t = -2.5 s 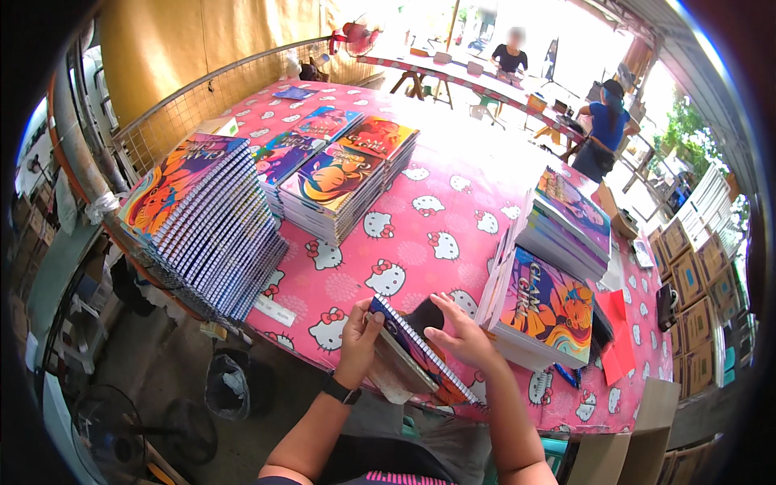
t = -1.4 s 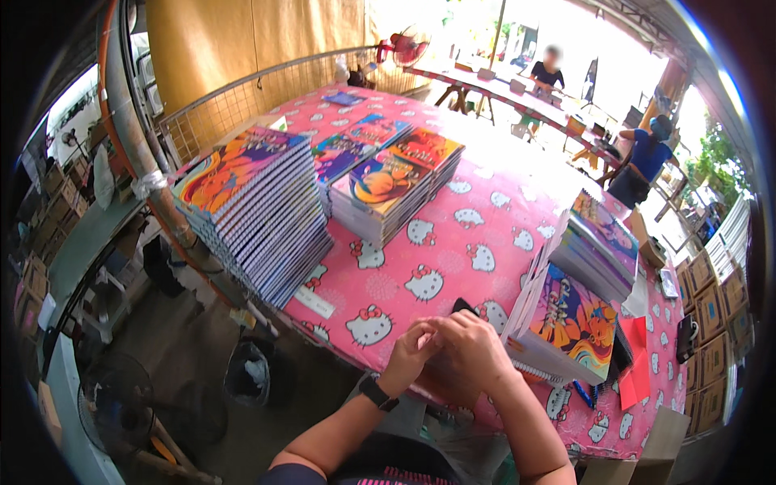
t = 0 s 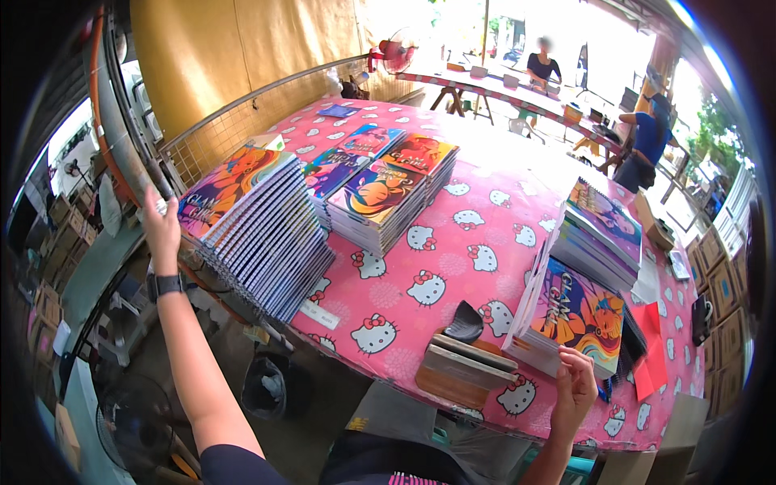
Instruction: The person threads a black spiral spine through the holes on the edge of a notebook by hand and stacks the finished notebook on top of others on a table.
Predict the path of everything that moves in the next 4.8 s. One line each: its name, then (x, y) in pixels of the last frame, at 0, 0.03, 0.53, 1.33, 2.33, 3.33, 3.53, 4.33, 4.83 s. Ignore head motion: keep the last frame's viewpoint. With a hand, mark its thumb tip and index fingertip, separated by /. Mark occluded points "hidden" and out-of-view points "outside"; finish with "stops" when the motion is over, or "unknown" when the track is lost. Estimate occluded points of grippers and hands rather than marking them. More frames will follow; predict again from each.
left hand: (167, 197)/(153, 185) (174, 191)/(159, 176) (268, 185)/(266, 174) (404, 300)/(409, 294) (468, 299)/(474, 289) (449, 282)/(454, 274) (424, 333)/(439, 291) (433, 348)/(437, 323) (438, 361)/(446, 342)
right hand: (561, 367)/(564, 357) (561, 367)/(564, 358) (574, 382)/(576, 376) (626, 388)/(627, 377) (584, 413)/(585, 408) (548, 394)/(547, 391) (539, 393)/(540, 389) (563, 346)/(569, 331) (562, 346)/(568, 330)

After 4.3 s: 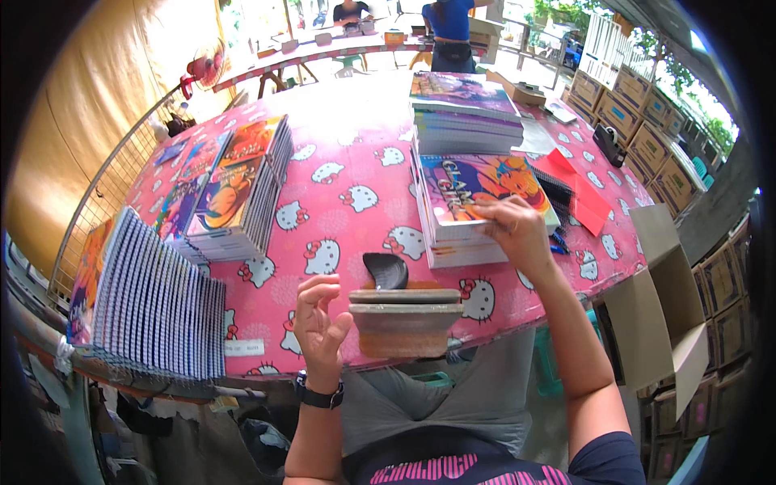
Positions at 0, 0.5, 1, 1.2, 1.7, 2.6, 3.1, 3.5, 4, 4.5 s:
Glam Girl notebook: (485, 188) (484, 187) (486, 192) (489, 189) (487, 185) (491, 189) (492, 184) (491, 188) (483, 208) (435, 285)
left hand: (350, 316)/(337, 288) (362, 325)/(356, 300) (347, 309)/(340, 292) (359, 293)/(360, 270) (414, 257)/(428, 213) (440, 238)/(423, 208) (438, 245)/(424, 212) (439, 237)/(419, 203) (408, 206)/(426, 217) (375, 297)/(379, 272)
right hand: (483, 228)/(479, 210) (483, 229)/(477, 210) (485, 232)/(478, 212) (484, 229)/(480, 212) (482, 225)/(479, 208) (493, 211)/(491, 192) (475, 246)/(475, 223) (477, 241)/(476, 224) (484, 246)/(485, 236) (486, 307)/(487, 295)

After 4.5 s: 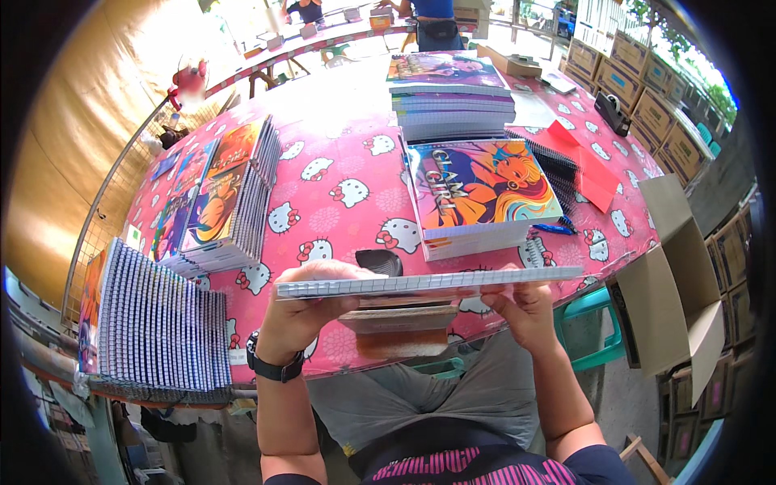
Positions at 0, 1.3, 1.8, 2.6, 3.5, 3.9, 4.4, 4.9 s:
Glam Girl notebook: (424, 284) (403, 306) (379, 318) (393, 306) (384, 308) (380, 305) stops
black rubber pad: (380, 262) (380, 262) (380, 262) (380, 262) (380, 262) (379, 262) (490, 288) (500, 293)
black spiral coil: (533, 255) (533, 255) (535, 252) (510, 300) (492, 331) (494, 329) (496, 327) (525, 326)
left hand: (357, 304)/(358, 278) (341, 309)/(330, 277) (302, 285)/(318, 275) (478, 329)/(447, 306) (471, 335)/(476, 310) (477, 332)/(476, 321) (470, 330)/(469, 315) (461, 316)/(460, 306)
right hand: (484, 302)/(484, 289) (481, 306)/(454, 296) (545, 247)/(548, 237) (511, 307)/(499, 288) (488, 316)/(473, 287) (399, 287)/(366, 264) (474, 304)/(483, 264) (493, 314)/(506, 274)

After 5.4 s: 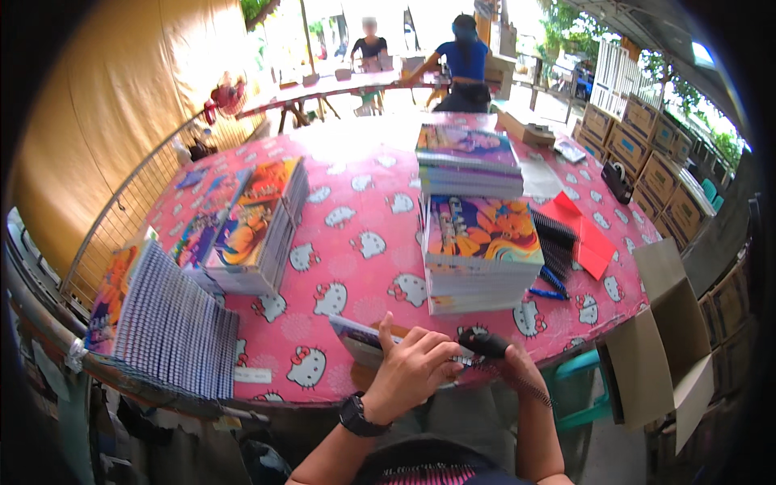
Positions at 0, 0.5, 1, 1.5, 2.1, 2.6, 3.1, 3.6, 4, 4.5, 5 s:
Glam Girl notebook: (388, 344) (395, 353) (387, 346) (399, 351) (403, 356) (408, 357) (409, 359) (410, 358) (414, 354) (422, 336) (101, 255)
black rubber pad: (484, 344) (480, 349) (468, 348) (469, 356) (430, 327) (412, 319) (393, 316) (380, 312) stops
black spiral coil: (521, 384) (481, 370) (443, 360) (436, 354) (452, 368) (432, 359) (411, 351) (411, 351) (405, 321) (409, 306) (160, 275)
left hand: (459, 364)/(457, 350) (429, 365)/(421, 325) (401, 353)/(353, 300) (376, 348)/(336, 314) (361, 341)/(335, 311) (360, 337)/(344, 309) (360, 338)/(345, 310) (356, 334)/(353, 315) (393, 325)/(388, 310) (415, 318)/(388, 283) (66, 319)/(61, 307)
right hand: (500, 349)/(477, 341) (489, 355)/(468, 341) (478, 361)/(456, 338) (464, 365)/(447, 340) (430, 346)/(429, 330) (414, 324)/(410, 315) (393, 318)/(383, 313) (397, 327)/(397, 300) (395, 326)/(396, 300) (432, 305)/(431, 281) (147, 147)/(148, 140)

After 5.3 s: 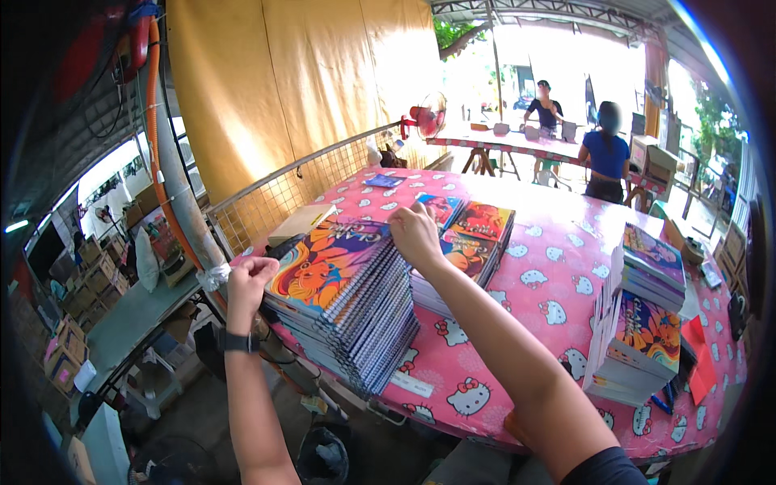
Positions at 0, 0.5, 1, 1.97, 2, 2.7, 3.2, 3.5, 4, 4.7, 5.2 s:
Glam Girl notebook: (647, 330) (647, 330) (647, 330) (647, 330) (647, 330) (647, 330) (647, 330) (646, 330) (605, 373) (584, 393) (595, 405)
wooden slotted stand: (514, 424) hidden hidden (556, 419) stops
black spiral coil: (361, 276) (364, 288) (378, 271) hidden hidden hidden hidden hidden hidden hidden hidden
left hand: (274, 263)/(272, 260) (246, 277)/(268, 268) (237, 352)/(216, 324) (563, 421)/(569, 392) (563, 421)/(569, 392) (550, 412)/(557, 398) (528, 409)/(530, 390) (513, 404)/(513, 383) (573, 394)/(578, 370) (537, 389)/(544, 371) (539, 382)/(535, 367)
right hand: (393, 218)/(394, 214) (394, 215)/(382, 221) (456, 410)/(421, 394) (662, 474)/(656, 469) (655, 458)/(651, 454) (613, 352)/(614, 343) (622, 347)/(612, 333) (616, 351)/(611, 339) (562, 449)/(557, 431) (602, 424)/(608, 412) (602, 426)/(604, 416)

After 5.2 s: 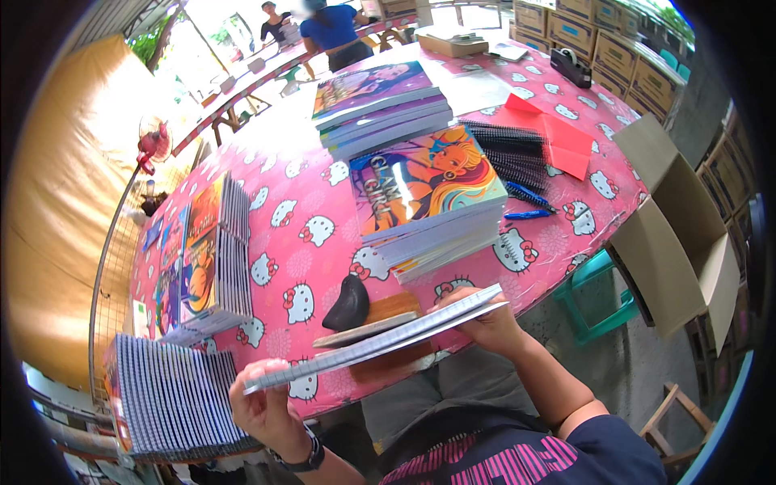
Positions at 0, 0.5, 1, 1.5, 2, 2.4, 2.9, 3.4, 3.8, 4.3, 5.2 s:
Glam Girl notebook: (378, 342) (350, 340) (356, 336) (353, 337) (373, 329) (331, 347) (328, 348) (329, 351) (329, 346) (333, 347) (326, 351)
black rubber pad: (348, 304) (348, 304) (348, 304) (348, 304) (348, 304) (348, 304) (348, 304) (348, 304) (331, 314) (458, 293) (411, 346)
wooden slotted stand: (382, 339) (382, 339) (382, 339) (382, 339) (382, 339) (342, 361) (311, 370) stops
black spiral coil: (515, 249) (515, 249) (514, 247) (553, 270) (558, 245) (487, 284) (449, 320) (435, 339) (441, 351) (463, 334) (426, 365)
left hand: (279, 375)/(257, 370) (284, 345)/(274, 326) (292, 341)/(299, 333) (284, 339)/(299, 338) (314, 339)/(324, 330) (267, 344)/(270, 326) (399, 349)/(387, 325) (408, 355)/(405, 343) (417, 355)/(411, 346) (419, 357)/(410, 345) (372, 355)/(347, 337)
right hand: (444, 321)/(437, 309) (391, 333)/(380, 323) (510, 251)/(509, 228) (545, 272)/(541, 239) (569, 223)/(555, 201) (486, 284)/(465, 259) (439, 329)/(424, 315) (425, 335)/(399, 315) (354, 320)/(322, 295) (464, 304)/(462, 266) (442, 352)/(404, 339)

